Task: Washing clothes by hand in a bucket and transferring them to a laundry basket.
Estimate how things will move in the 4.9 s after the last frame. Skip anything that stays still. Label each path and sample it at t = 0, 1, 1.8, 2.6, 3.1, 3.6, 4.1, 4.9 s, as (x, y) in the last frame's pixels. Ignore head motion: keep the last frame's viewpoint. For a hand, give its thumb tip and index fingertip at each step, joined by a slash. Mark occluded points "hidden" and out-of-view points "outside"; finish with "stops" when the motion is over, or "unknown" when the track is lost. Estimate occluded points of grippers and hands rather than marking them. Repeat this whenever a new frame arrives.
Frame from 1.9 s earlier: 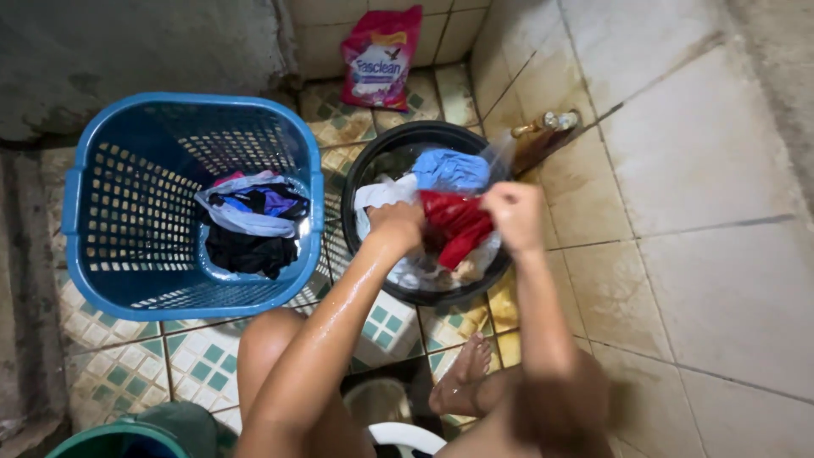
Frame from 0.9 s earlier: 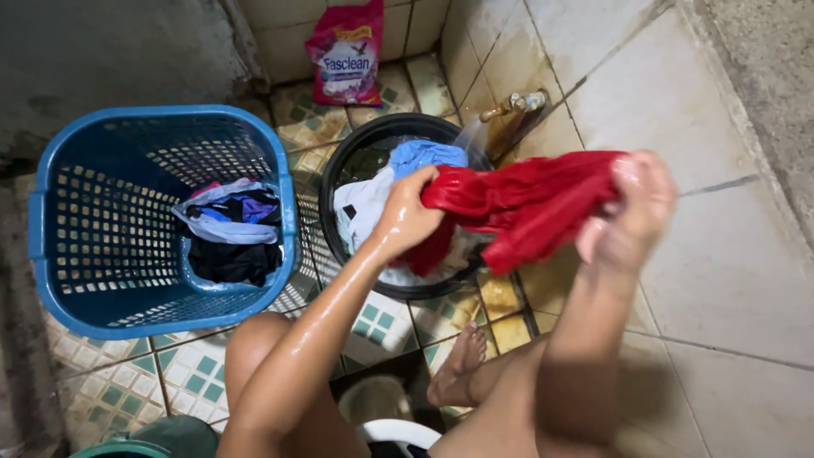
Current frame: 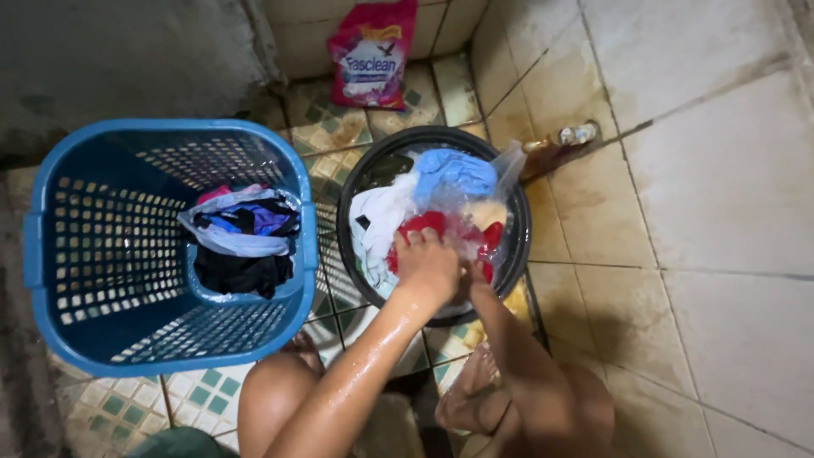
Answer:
red garment: (448, 239) (647, 310) (480, 246) (505, 256) (526, 274) (514, 247) (459, 255) (431, 206)
left hand: (456, 267)/(442, 241) (485, 269)/(497, 248) (444, 258)/(447, 233) (468, 291)/(441, 233) (464, 201)/(474, 191) (467, 187)/(461, 185) (448, 213)/(438, 195) (449, 241)/(457, 217)
right hand: (450, 289)/(443, 268) (793, 311)/outside (470, 247)/(469, 234) (522, 245)/(534, 223) (583, 251)/(592, 223) (624, 254)/(605, 226) (470, 247)/(483, 212) (425, 251)/(430, 223)

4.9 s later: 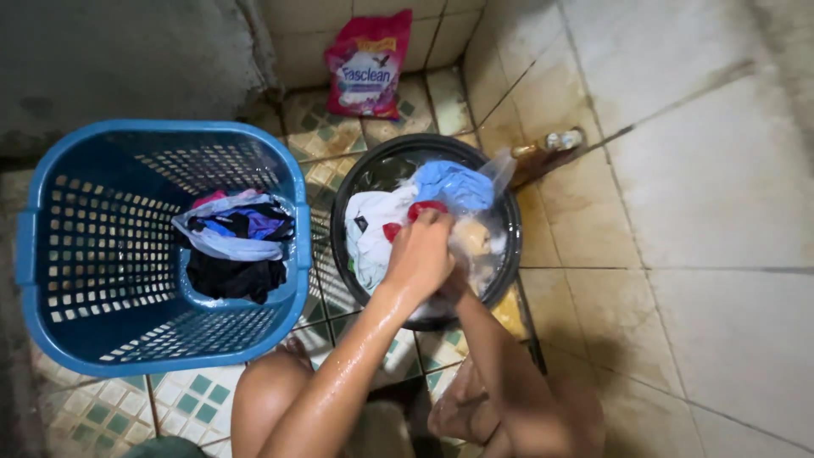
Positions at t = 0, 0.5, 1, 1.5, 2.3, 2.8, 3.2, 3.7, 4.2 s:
red garment: (424, 214) (444, 276) (515, 283) (521, 272) (464, 260) (448, 243) (451, 260) (485, 258) (582, 301)
left hand: (441, 248)/(449, 224) (424, 280)/(425, 268) (449, 291)/(456, 234) (442, 268)/(453, 250) (424, 210)/(398, 184) (438, 229)/(420, 199) (446, 266)/(429, 243) (420, 325)/(411, 284) (477, 323)/(489, 291)
right hand: (417, 259)/(422, 231) (458, 293)/(465, 278) (609, 286)/(585, 273) (601, 227)/(594, 224) (497, 215)/(504, 212) (430, 278)/(444, 245) (436, 268)/(428, 253) (532, 268)/(554, 277) (754, 303)/(753, 304)

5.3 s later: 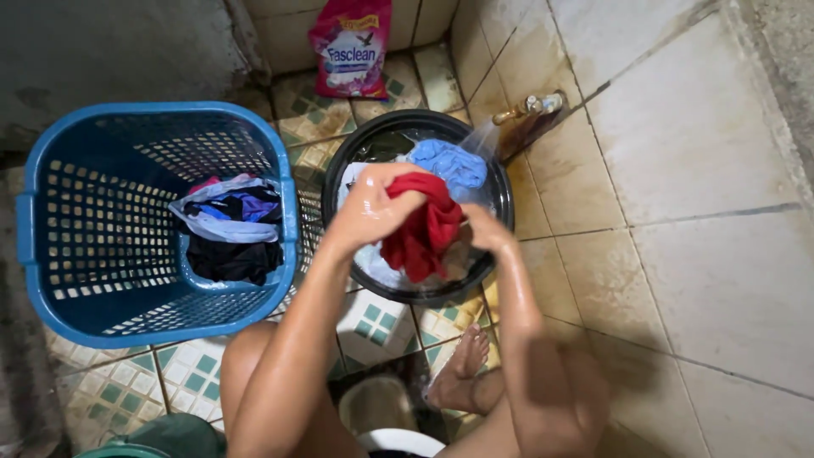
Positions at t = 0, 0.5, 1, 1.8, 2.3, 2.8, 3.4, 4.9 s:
red garment: (422, 225) (441, 189) (418, 224) (437, 217) (437, 216) (476, 203) (447, 213) (440, 239)
left hand: (419, 196)/(433, 192) (380, 146)/(386, 147) (422, 192)/(430, 193) (416, 205)/(401, 207) (420, 213)/(402, 207) (417, 266)/(402, 183) (467, 219)/(451, 178) (465, 242)/(455, 219)
right hand: (449, 236)/(440, 220) (510, 194)/(518, 194) (427, 240)/(424, 224) (424, 207)/(382, 202) (401, 220)/(389, 212) (509, 196)/(509, 175) (517, 202)/(484, 165) (384, 300)/(381, 289)

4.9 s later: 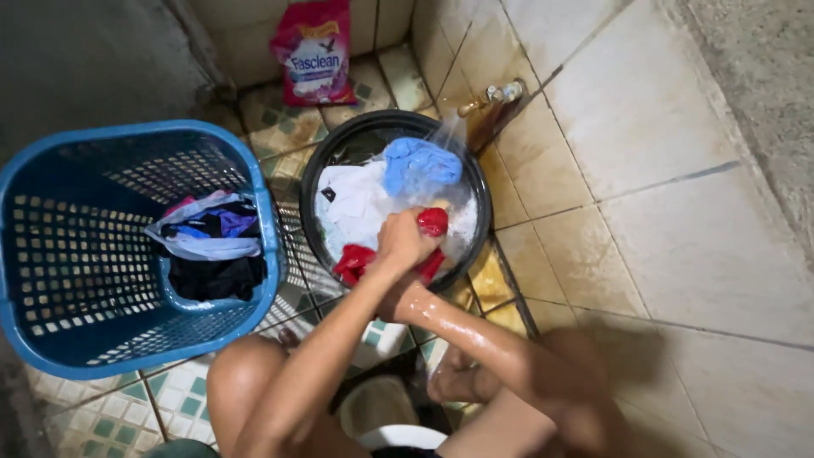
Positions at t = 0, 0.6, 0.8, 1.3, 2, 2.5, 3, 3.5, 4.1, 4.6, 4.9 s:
red garment: (424, 242) (393, 189) (393, 189) (391, 188) (384, 285) (417, 206) (356, 161) (163, 257) stops
beige garment: (440, 206) (440, 206) (440, 206) (440, 206) (440, 206) (438, 217) (436, 226) (434, 235) (422, 260) (468, 227) (471, 223)
left hand: (443, 241)/(432, 220) (383, 170)/(375, 157) (389, 176)/(375, 162) (346, 164)/(361, 161) (425, 253)/(417, 240) (361, 171)/(355, 172) (424, 258)/(404, 247) (410, 250)/(394, 233) (385, 253)/(386, 242) (436, 235)/(431, 189) (419, 217)/(414, 194)
right hand: (374, 307)/(370, 296) (452, 215)/(470, 189) (448, 199)/(388, 201) (421, 191)/(456, 157) (367, 333)/(360, 330) (420, 218)/(454, 188) (437, 160)/(391, 148) (435, 256)/(431, 231) (421, 231)/(417, 239) (539, 195)/(530, 188) (548, 170)/(539, 176)

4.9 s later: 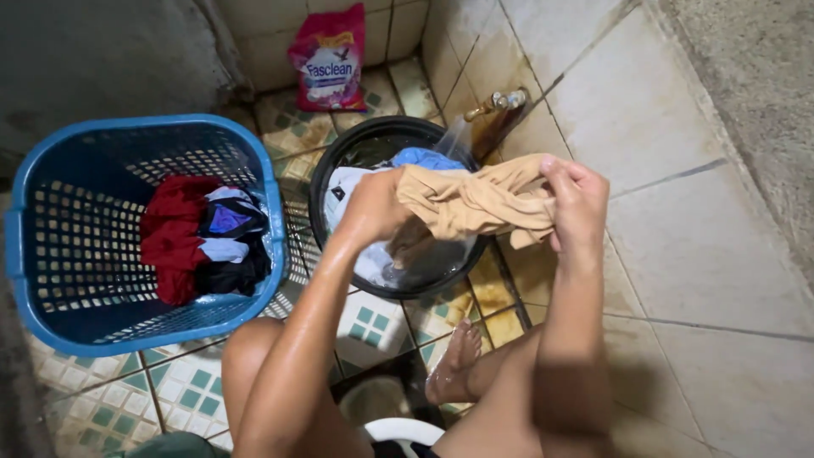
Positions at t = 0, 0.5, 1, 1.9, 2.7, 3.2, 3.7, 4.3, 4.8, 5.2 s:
beige garment: (473, 204) (446, 190) (416, 225) (409, 231) (544, 194) (416, 244) (436, 221) (466, 186) (526, 197) (430, 227)
left hand: (424, 202)/(420, 180) (354, 154)/(348, 127) (395, 206)/(370, 156) (397, 211)/(382, 186) (425, 186)/(429, 174) (413, 227)/(403, 207) (421, 226)/(403, 207) (404, 248)/(396, 232) (444, 248)/(439, 237) (425, 251)/(418, 232)
right hand: (547, 160)/(539, 166) (608, 152)/(589, 176) (434, 226)/(442, 217) (411, 222)/(409, 227) (701, 155)/(685, 117) (417, 236)/(423, 234) (393, 235)/(391, 227) (508, 171)/(509, 146) (585, 166)/(587, 128) (466, 214)/(477, 201)

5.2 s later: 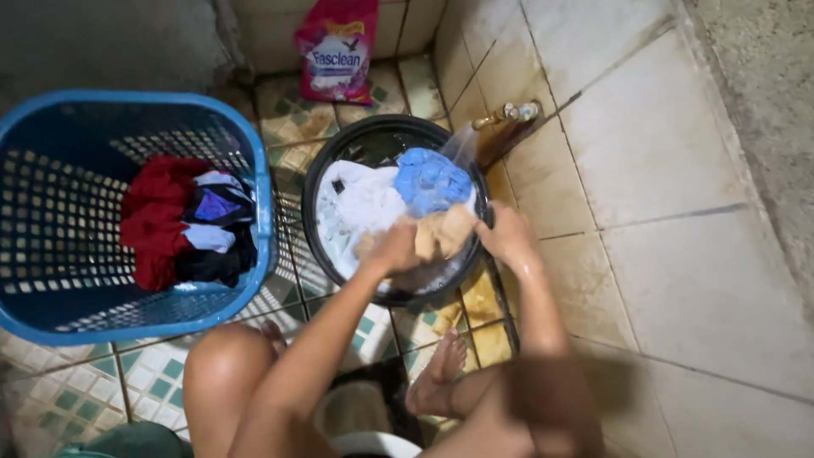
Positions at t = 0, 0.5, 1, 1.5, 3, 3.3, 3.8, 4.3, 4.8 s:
beige garment: (435, 234) (429, 233) (416, 245) (471, 182) (416, 211) (379, 262) (330, 227) (271, 185) (180, 195)
left hand: (427, 257)/(422, 237) (415, 266)/(414, 256) (405, 264)/(400, 259) (534, 233)/(513, 192) (405, 159)/(422, 169) (434, 228)/(423, 241) (401, 237)/(395, 231) (243, 123)/(231, 130) (354, 188)/(320, 151)
right hand: (474, 225)/(486, 212) (463, 214)/(467, 187) (467, 213)/(471, 190) (462, 198)/(448, 205) (419, 227)/(460, 193) (367, 299)/(410, 283) (343, 293)/(332, 284) (359, 256)/(354, 231) (400, 246)/(399, 226)

